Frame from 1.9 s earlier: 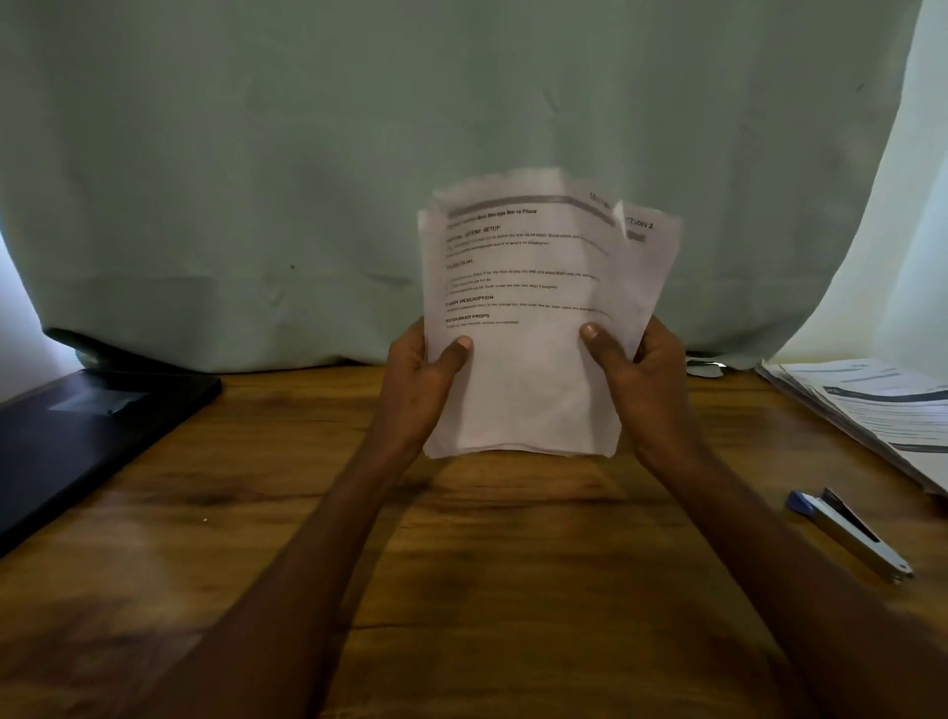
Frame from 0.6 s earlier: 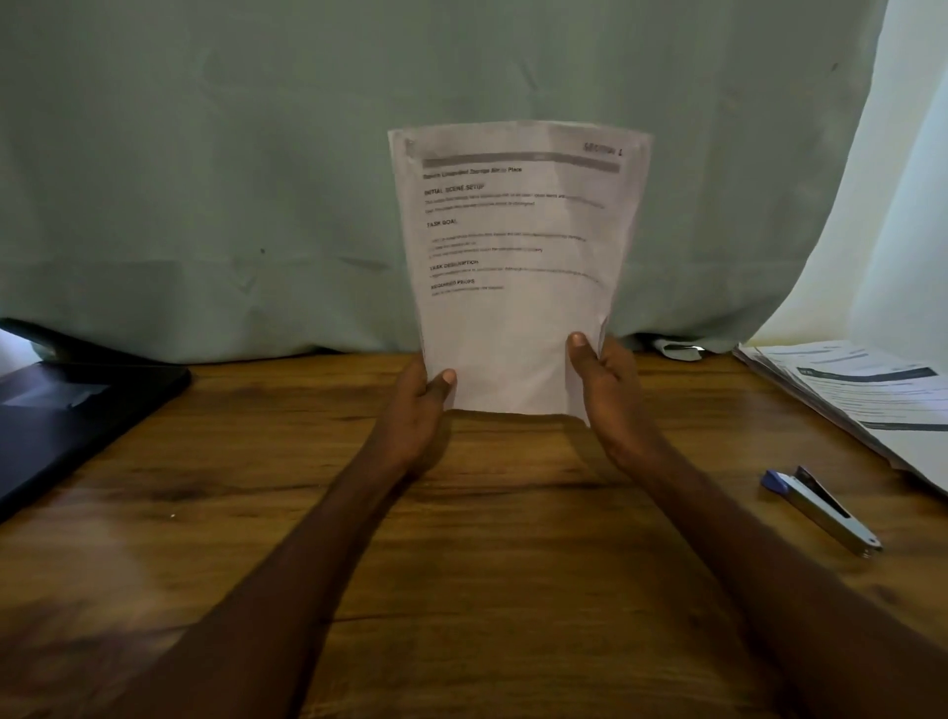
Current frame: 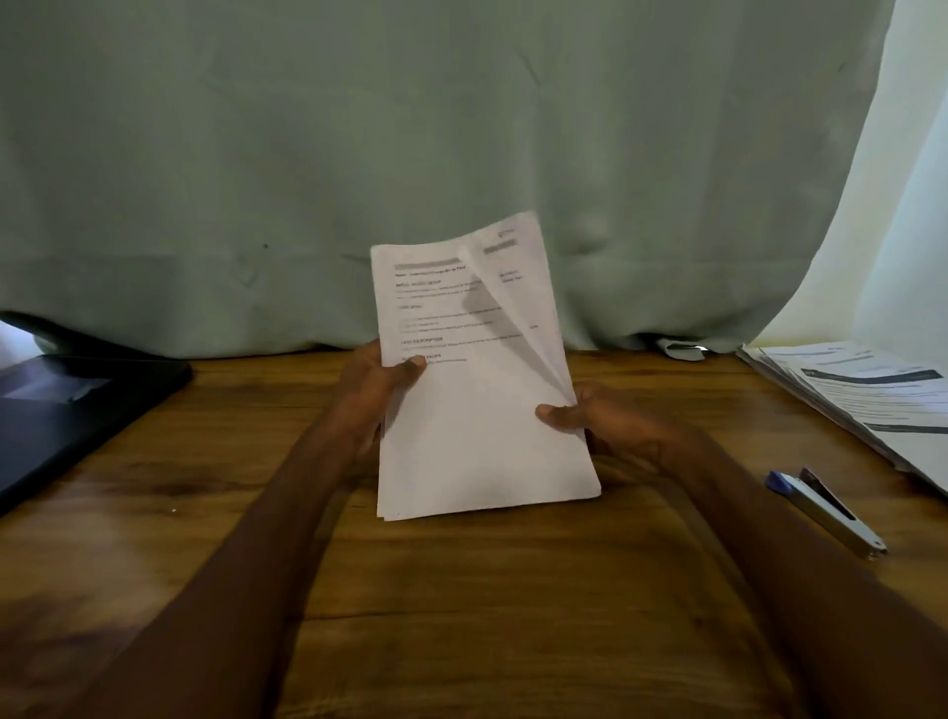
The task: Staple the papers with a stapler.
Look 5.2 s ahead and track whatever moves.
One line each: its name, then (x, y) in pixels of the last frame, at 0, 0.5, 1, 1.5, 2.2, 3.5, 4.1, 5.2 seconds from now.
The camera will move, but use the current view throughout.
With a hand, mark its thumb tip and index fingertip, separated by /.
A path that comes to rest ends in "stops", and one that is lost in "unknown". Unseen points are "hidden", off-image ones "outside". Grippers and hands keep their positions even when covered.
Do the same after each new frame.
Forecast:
printed sheets with gray header: (477, 378) (519, 457) (498, 477) (508, 478) (516, 485) (550, 491) (495, 519) (468, 529)
blue and silver stapler: (827, 511) (827, 511) (827, 511) (827, 511) (827, 511) (806, 491) (488, 336) (479, 383)
left hand: (426, 359)/(432, 338) (463, 388)/(471, 375) (412, 338)/(441, 346) (409, 336)/(449, 353) (418, 340)/(441, 342) (516, 422)/(514, 406) (469, 432)/(470, 411) (418, 387)/(429, 378)
right hand: (533, 410)/(535, 406) (570, 374)/(560, 370) (543, 386)/(531, 387) (549, 394)/(542, 386) (555, 395)/(546, 390) (771, 490)/(813, 505) (457, 358)/(470, 322) (473, 400)/(454, 374)

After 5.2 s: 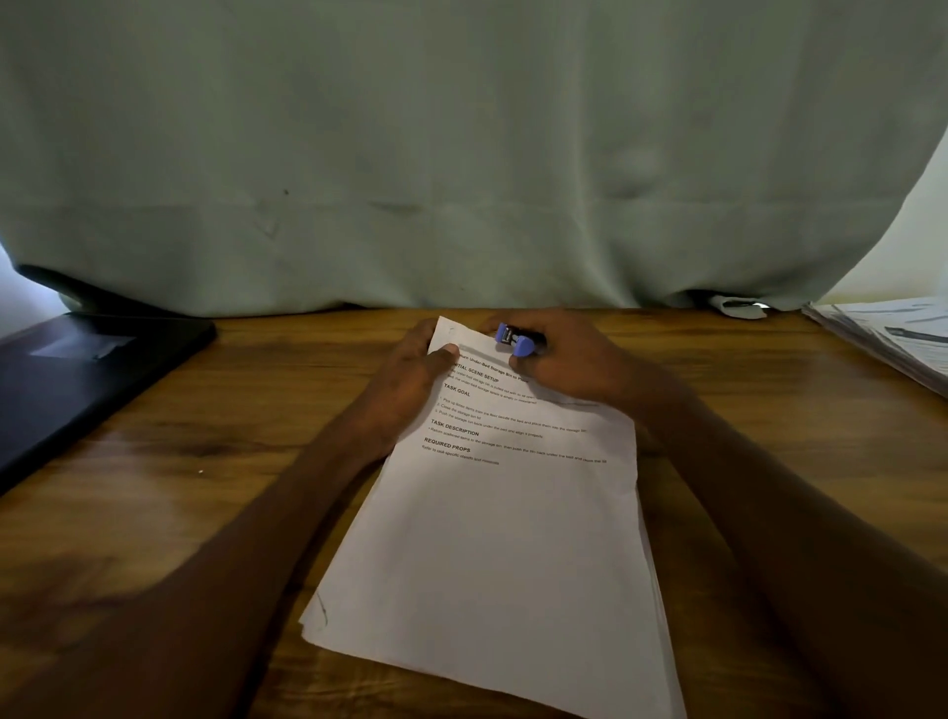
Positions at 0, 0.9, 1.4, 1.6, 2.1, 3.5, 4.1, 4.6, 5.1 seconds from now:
printed sheets with gray header: (507, 497) (508, 470) (486, 426) (489, 414) (500, 421) (522, 496) (523, 493) (464, 383) (483, 301)
blue and silver stapler: (520, 341) (538, 308) (576, 306) (587, 298) (604, 290) (530, 304) (497, 328) (573, 289) (597, 266)
left hand: (452, 346)/(464, 335) (440, 335)/(446, 336) (395, 317)/(410, 316) (407, 318)/(417, 320) (419, 326)/(431, 318) (481, 363)/(485, 345) (469, 352)/(472, 339) (370, 291)/(371, 288) (438, 326)/(430, 306)
right hand: (512, 359)/(491, 331) (537, 326)/(526, 301) (544, 318)/(544, 316) (547, 311)/(545, 308) (559, 280)/(557, 292) (499, 343)/(501, 297) (494, 340)/(482, 315) (520, 289)/(546, 313) (537, 286)/(548, 268)

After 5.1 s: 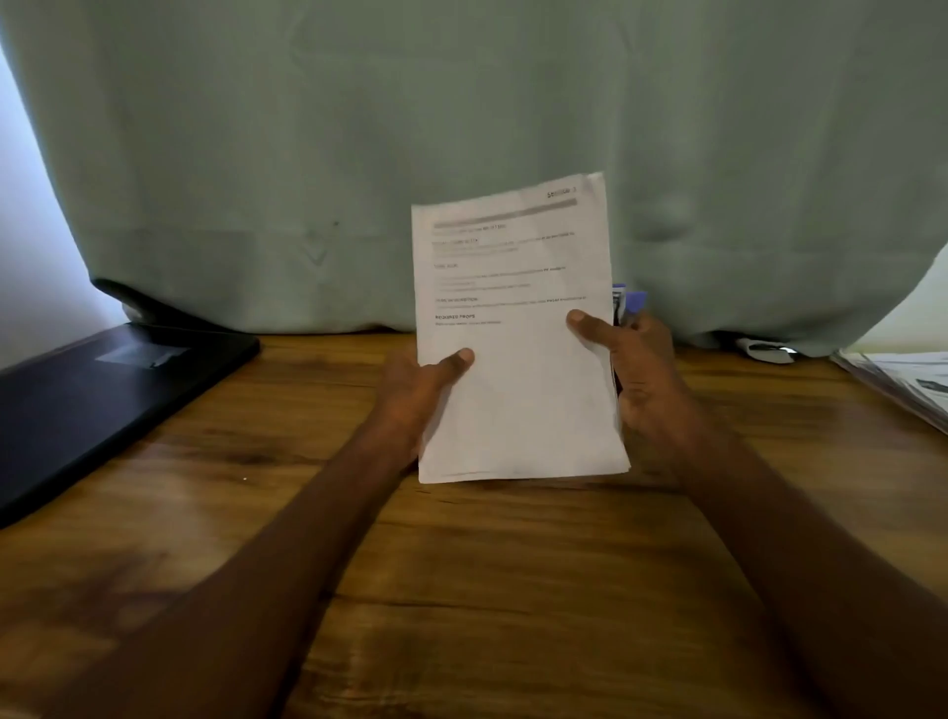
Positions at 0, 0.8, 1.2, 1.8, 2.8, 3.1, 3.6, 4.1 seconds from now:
printed sheets with gray header: (515, 334) (485, 286) (498, 282) (493, 273) (543, 379) (539, 420) (512, 463) (532, 532)
blue and silver stapler: (627, 307) (587, 334) (596, 341) (596, 347) (661, 318) (638, 344) (600, 372) (621, 300)
left hand: (472, 355)/(465, 335) (453, 332)/(438, 305) (458, 342)/(440, 323) (456, 345)/(438, 326) (485, 419)/(486, 387) (469, 382)/(476, 376) (428, 361)/(448, 360) (492, 383)/(507, 389)
right hand: (568, 322)/(579, 306) (532, 334)/(545, 320) (538, 347)/(548, 335) (539, 354)/(551, 347) (612, 324)/(616, 317) (587, 365)/(589, 358) (576, 407)/(570, 401) (607, 306)/(600, 306)

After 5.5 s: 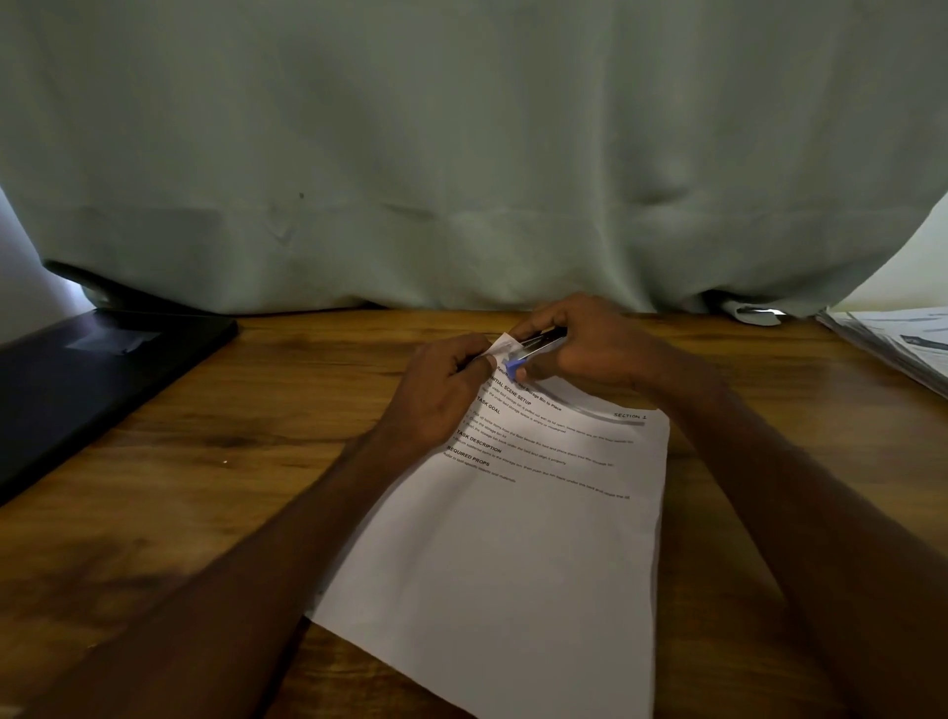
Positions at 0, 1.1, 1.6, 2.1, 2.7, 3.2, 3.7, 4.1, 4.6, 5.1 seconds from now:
printed sheets with gray header: (526, 511) (526, 515) (528, 515) (525, 509) (512, 501) (502, 499) (490, 469) (485, 455) (480, 443) (468, 440)
blue and silver stapler: (533, 348) (527, 347) (525, 346) (514, 347) (521, 325) (520, 316) (575, 309) (570, 327) (582, 318) (576, 328)
left hand: (495, 352)/(510, 367) (489, 354)/(506, 367) (488, 355)/(502, 370) (486, 352)/(500, 365) (466, 359)/(483, 357) (463, 348)/(468, 349) (436, 332)/(434, 340) (424, 327)/(426, 334) (415, 331)/(412, 338) (412, 327)/(409, 334)
right hand: (510, 373)/(503, 339) (497, 369)/(496, 338) (494, 367)/(493, 339) (490, 361)/(490, 342) (502, 334)/(496, 325) (505, 315)/(500, 314) (545, 293)/(564, 315) (530, 338)/(557, 338) (534, 340)/(563, 342) (530, 342)/(554, 345)

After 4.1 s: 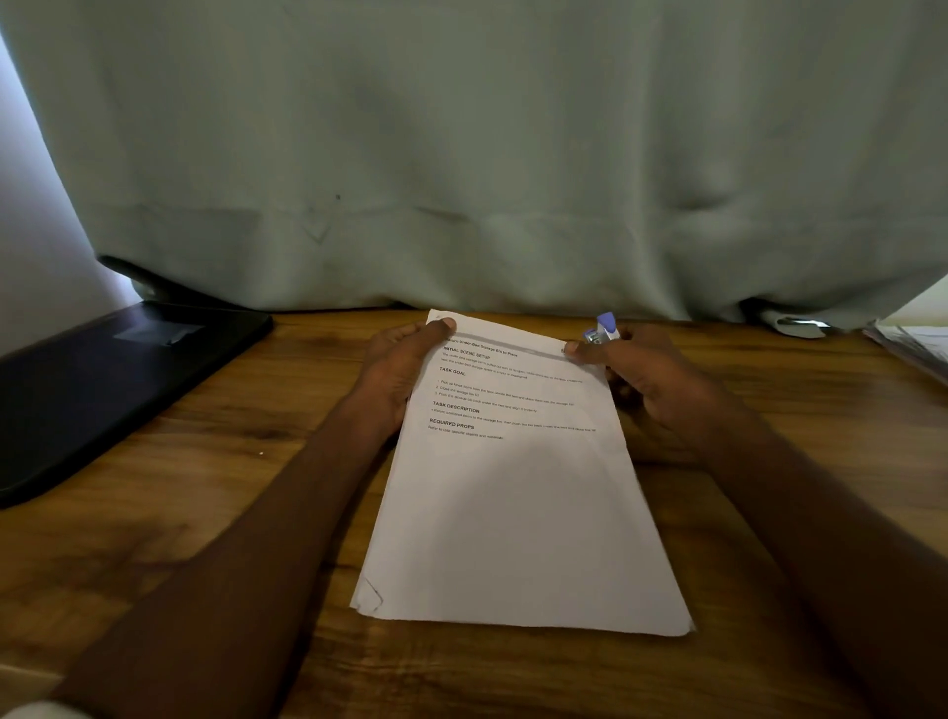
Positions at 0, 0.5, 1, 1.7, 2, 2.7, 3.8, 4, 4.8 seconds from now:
printed sheets with gray header: (512, 460) (508, 447) (496, 444) (485, 424) (473, 399) (289, 426) (243, 437) stops
blue and silver stapler: (603, 334) (616, 325) (609, 335) (582, 347) (585, 335) (411, 371) (358, 385) (365, 377) (812, 386)
left hand: (456, 330)/(458, 336) (447, 333)/(443, 340) (445, 329)/(440, 335) (417, 323)/(411, 335) (413, 349)/(412, 361) (217, 418)/(206, 389) (187, 417)/(176, 423) (186, 412)/(172, 407) (680, 381)/(679, 390)
right hand: (562, 343)/(589, 345) (565, 346)/(595, 348) (561, 347)/(586, 352) (540, 366)/(549, 359) (529, 352)/(540, 345) (393, 390)/(398, 391) (350, 399)/(362, 385) (363, 392)/(365, 383) (801, 399)/(801, 387)

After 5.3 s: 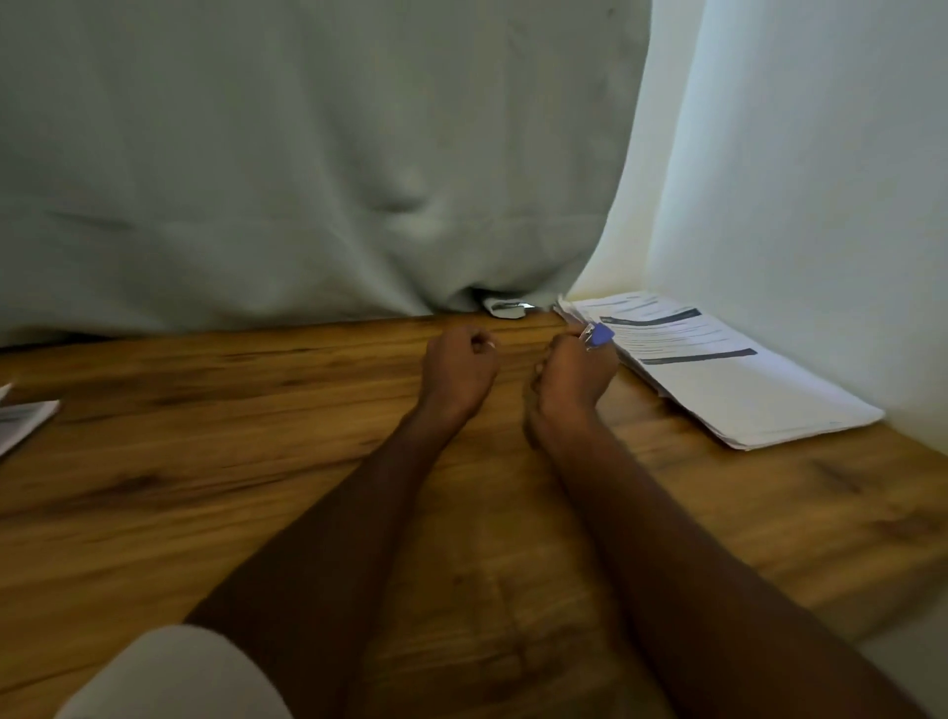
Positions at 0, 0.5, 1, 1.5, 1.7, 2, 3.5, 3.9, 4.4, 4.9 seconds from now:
blue and silver stapler: (595, 336) (847, 320) (845, 363) (867, 355) (864, 355) (674, 396) (713, 425) stops
printed sheets with black bars: (708, 363) (708, 363) (708, 363) (736, 364) (745, 365) (745, 365) (712, 377) (669, 355) (666, 360) (647, 298)
left hand: (488, 345)/(499, 344) (637, 357)/(621, 382) (701, 376)/(656, 397) (689, 360)/(674, 386) (602, 364)/(595, 388) (418, 381)/(400, 390) (633, 349)/(625, 351) (586, 362)/(568, 359) (608, 364)/(585, 351) (597, 348)/(579, 341)
right hand: (562, 343)/(564, 326) (832, 346)/(816, 329) (823, 380)/(821, 362) (833, 370)/(846, 350) (801, 357)/(827, 344) (587, 402)/(600, 381) (809, 372)/(797, 366) (799, 365)/(785, 355) (800, 353)/(791, 374) (787, 348)/(807, 331)

